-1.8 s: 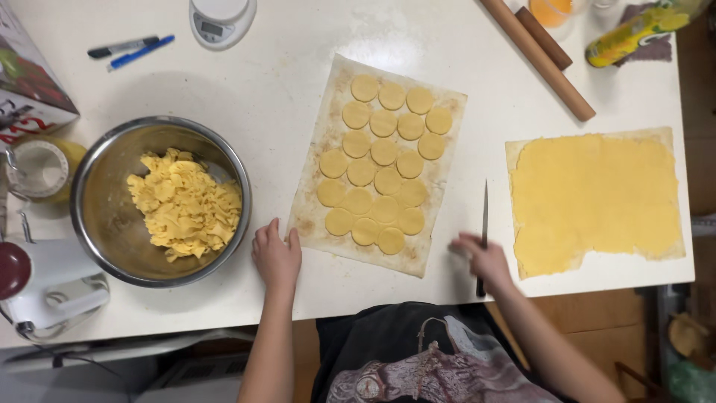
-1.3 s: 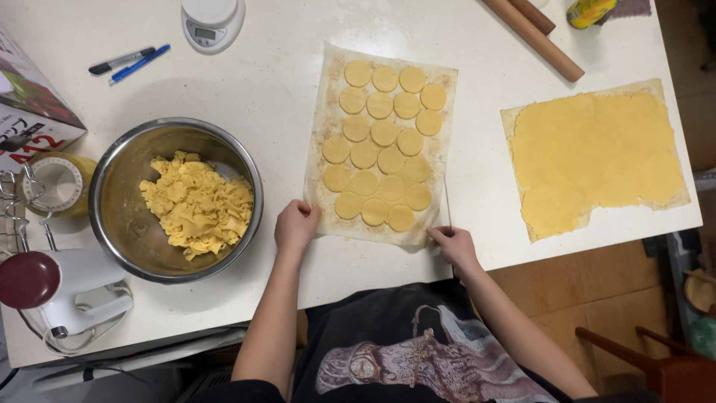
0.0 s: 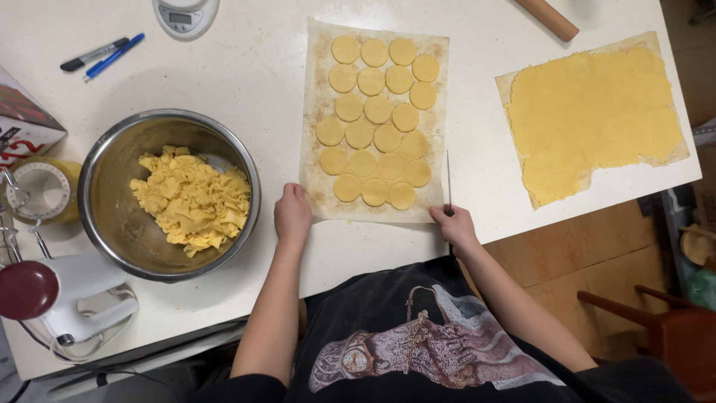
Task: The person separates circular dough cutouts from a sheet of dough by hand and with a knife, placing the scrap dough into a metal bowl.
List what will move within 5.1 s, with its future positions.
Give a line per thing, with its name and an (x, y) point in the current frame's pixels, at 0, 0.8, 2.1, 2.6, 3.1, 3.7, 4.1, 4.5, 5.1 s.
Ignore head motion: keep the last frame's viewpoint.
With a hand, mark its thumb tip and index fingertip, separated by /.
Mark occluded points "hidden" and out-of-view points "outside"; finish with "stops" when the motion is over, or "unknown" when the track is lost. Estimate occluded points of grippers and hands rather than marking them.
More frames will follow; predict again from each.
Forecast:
kitchen knife with black handle: (450, 201) (484, 195) (441, 157) (438, 155) (436, 157) (434, 157) (426, 161) (432, 190) (480, 214)
parchment sheet with round dough cutouts: (375, 123) (385, 138) stops
left hand: (299, 186)/(300, 189) (333, 225)/(334, 228) (329, 207)/(321, 191) (330, 204)/(322, 189) (335, 204)/(328, 190) (336, 204)/(329, 190) (347, 198)/(341, 186) (356, 212)/(365, 213) (207, 231)/(206, 227)
right hand: (432, 209)/(435, 217) (470, 204)/(472, 207) (451, 158)/(446, 158) (447, 156)/(443, 157) (445, 157)/(440, 158) (443, 157)/(439, 158) (433, 162)/(427, 163) (442, 194)/(434, 190) (480, 220)/(486, 212)

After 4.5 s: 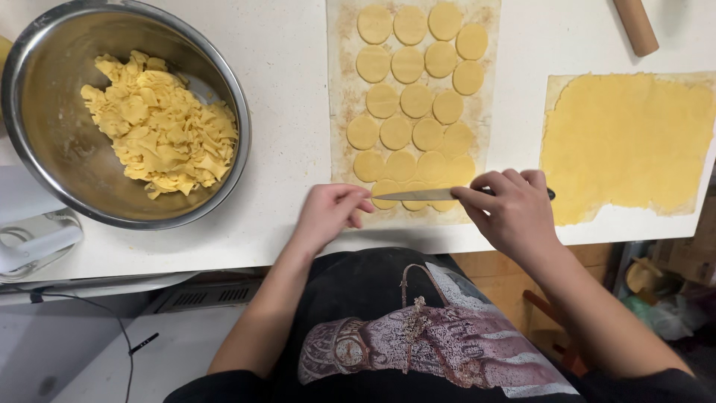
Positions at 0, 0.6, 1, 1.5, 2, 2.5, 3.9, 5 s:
kitchen knife with black handle: (456, 194) (488, 222) (513, 217) (525, 192) (519, 184) (520, 166) (511, 163) (509, 164)
left hand: (361, 193)/(370, 194) (175, 175)/(174, 169) (216, 175)/(211, 161) (358, 213)/(357, 198) (382, 198)/(380, 182) (387, 193)/(384, 177) stops
right hand: (466, 200)/(458, 195) (487, 230)/(494, 220) (514, 229)/(519, 216) (531, 196)/(531, 190) (524, 187)/(523, 182) (527, 171)/(524, 166) (514, 166)/(511, 162) (515, 165)/(510, 163)

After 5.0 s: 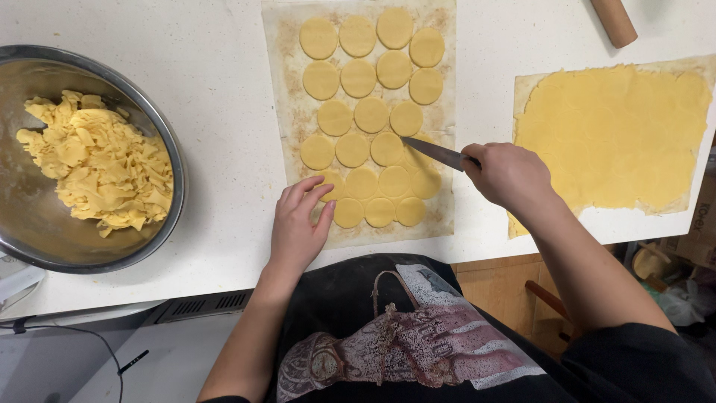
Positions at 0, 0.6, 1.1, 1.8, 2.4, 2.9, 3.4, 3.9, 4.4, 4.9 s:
kitchen knife with black handle: (462, 161) (463, 208) (487, 201) (471, 200) (465, 199) (452, 198) (460, 200) (429, 240) (474, 199) (462, 197)
left hand: (333, 205)/(330, 188) (369, 182)/(378, 173) (192, 187)/(203, 185) (172, 188)/(164, 171) (208, 181)/(200, 169) (222, 178)/(213, 162) (278, 180)/(275, 163) (368, 220)/(369, 205) (166, 194)/(125, 177) (242, 187)/(231, 173)
right hand: (467, 163)/(466, 161) (469, 214)/(466, 203) (494, 208)/(492, 198) (474, 203)/(474, 197) (466, 200)/(465, 194) (452, 199)/(450, 193) (460, 202)/(459, 193) (431, 244)/(424, 234) (477, 202)/(475, 193) (465, 199)/(462, 191)

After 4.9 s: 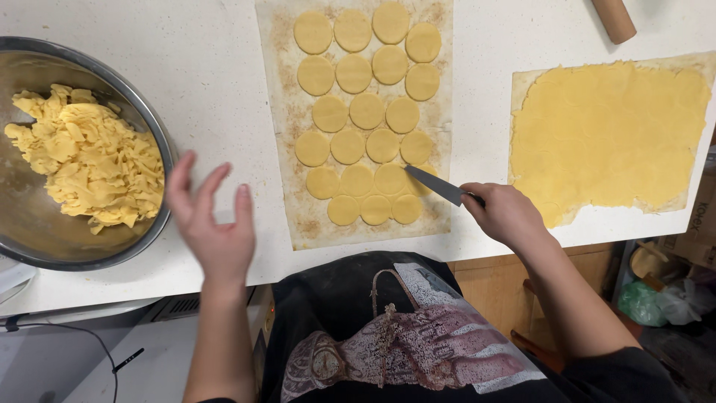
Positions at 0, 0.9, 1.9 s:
kitchen knife with black handle: (461, 196) (466, 189) (453, 159)
left hand: (240, 184)/(229, 169) (264, 188)/(267, 178) (179, 188)/(172, 175)
right hand: (465, 198)/(462, 191) (470, 197)/(467, 190) (456, 166)/(451, 162)

